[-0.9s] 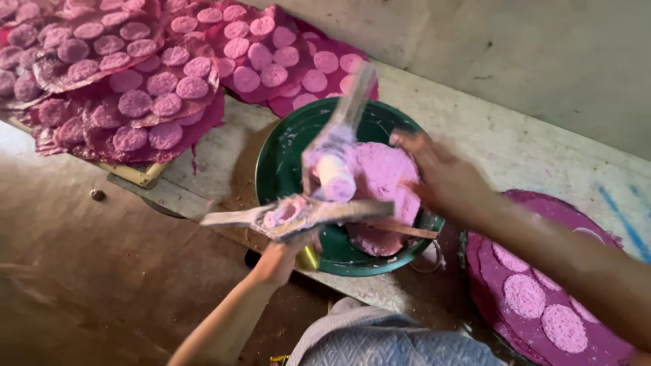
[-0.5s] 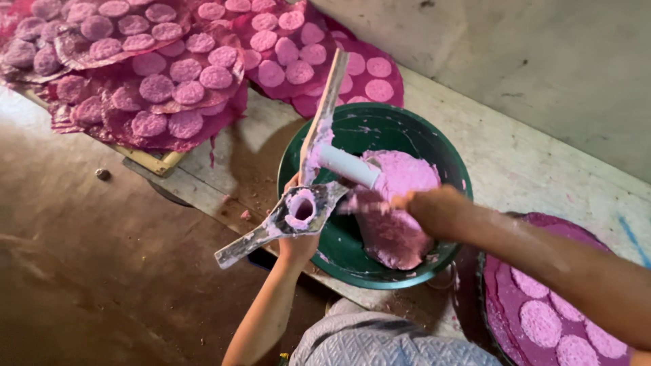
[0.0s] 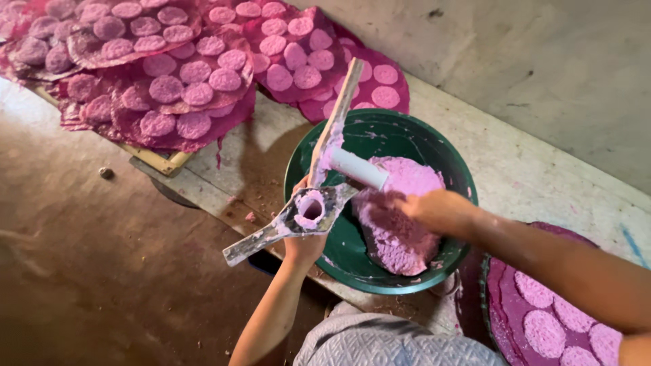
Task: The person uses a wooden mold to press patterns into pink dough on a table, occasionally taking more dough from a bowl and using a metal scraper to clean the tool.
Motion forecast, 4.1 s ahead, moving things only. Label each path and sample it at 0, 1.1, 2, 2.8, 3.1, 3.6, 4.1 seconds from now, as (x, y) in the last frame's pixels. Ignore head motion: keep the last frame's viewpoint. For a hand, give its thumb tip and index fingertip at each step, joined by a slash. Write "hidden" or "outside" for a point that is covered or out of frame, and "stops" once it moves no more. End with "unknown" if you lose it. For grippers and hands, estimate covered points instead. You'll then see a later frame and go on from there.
wooden dough press with white plunger: (310, 203) (349, 222) (357, 207) (323, 188) (328, 175) (330, 171) (382, 209)
flat metal scraper: (389, 203) hidden hidden (418, 209) (381, 207) (383, 222) (541, 177)
small lump of pink dough: hidden (372, 225) (380, 205) (329, 183) (347, 177) (351, 179) hidden
left hand: (335, 201)/(320, 176) (370, 227)/(374, 203) (375, 228)/(378, 186) (349, 191)/(348, 185) (347, 184)/(339, 159) (345, 179)/(339, 147) (375, 235)/(385, 215)
right hand: (418, 211)/(399, 199) (424, 259)/(414, 243) (399, 239)/(401, 227) (459, 234)/(443, 216) (387, 226)/(380, 198) (393, 230)/(386, 207) (482, 215)/(495, 147)

